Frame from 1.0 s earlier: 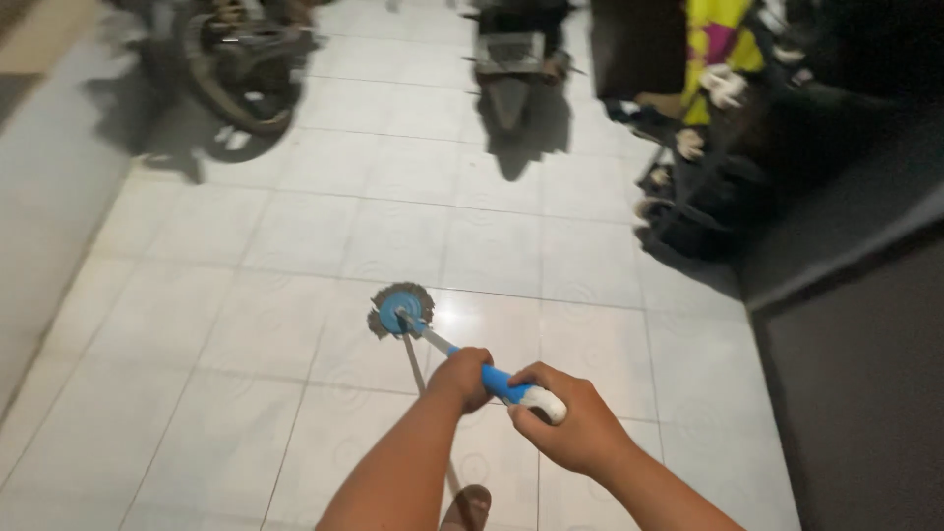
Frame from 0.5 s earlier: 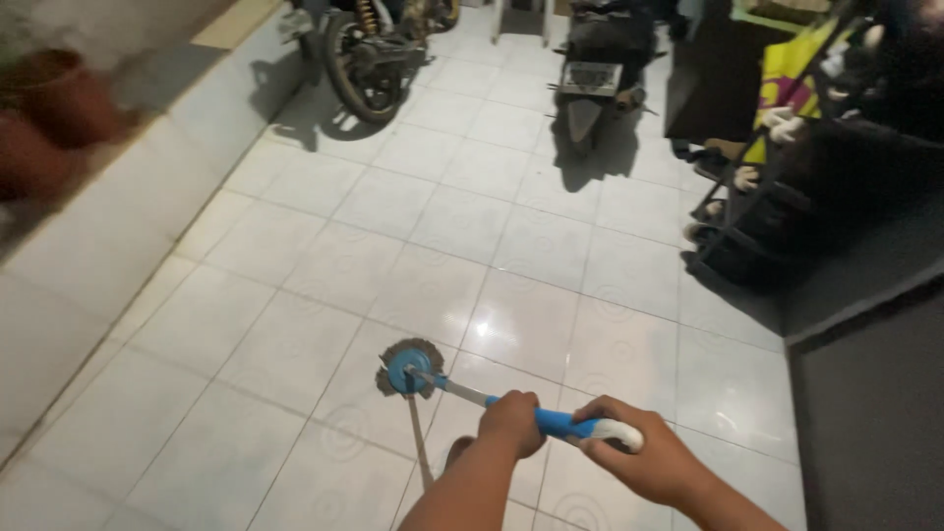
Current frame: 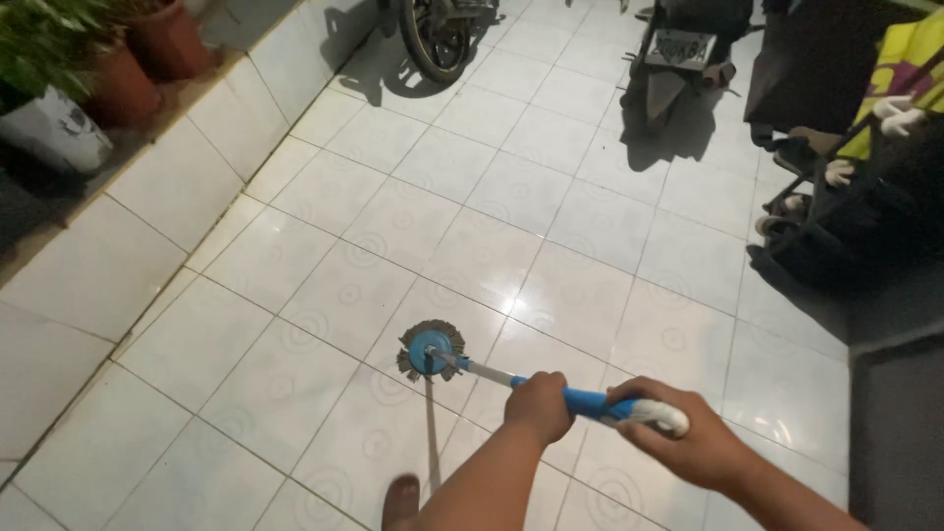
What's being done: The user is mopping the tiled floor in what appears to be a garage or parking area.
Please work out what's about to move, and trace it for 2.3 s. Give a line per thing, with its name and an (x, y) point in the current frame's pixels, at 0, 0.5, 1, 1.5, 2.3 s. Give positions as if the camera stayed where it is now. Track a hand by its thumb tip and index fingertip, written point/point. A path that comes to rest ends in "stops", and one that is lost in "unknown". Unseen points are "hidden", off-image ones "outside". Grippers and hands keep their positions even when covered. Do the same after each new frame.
blue spin mop with round head: (503, 379) (392, 335) (359, 330) (475, 443) (515, 393)
left hand: (568, 413)/(561, 397) (452, 372)/(446, 360) (415, 372)/(410, 354) (545, 493)/(542, 477) (570, 452)/(572, 440)
right hand: (621, 424)/(611, 404) (449, 379)/(451, 361) (382, 387)/(391, 366) outside (606, 505)/(608, 468)

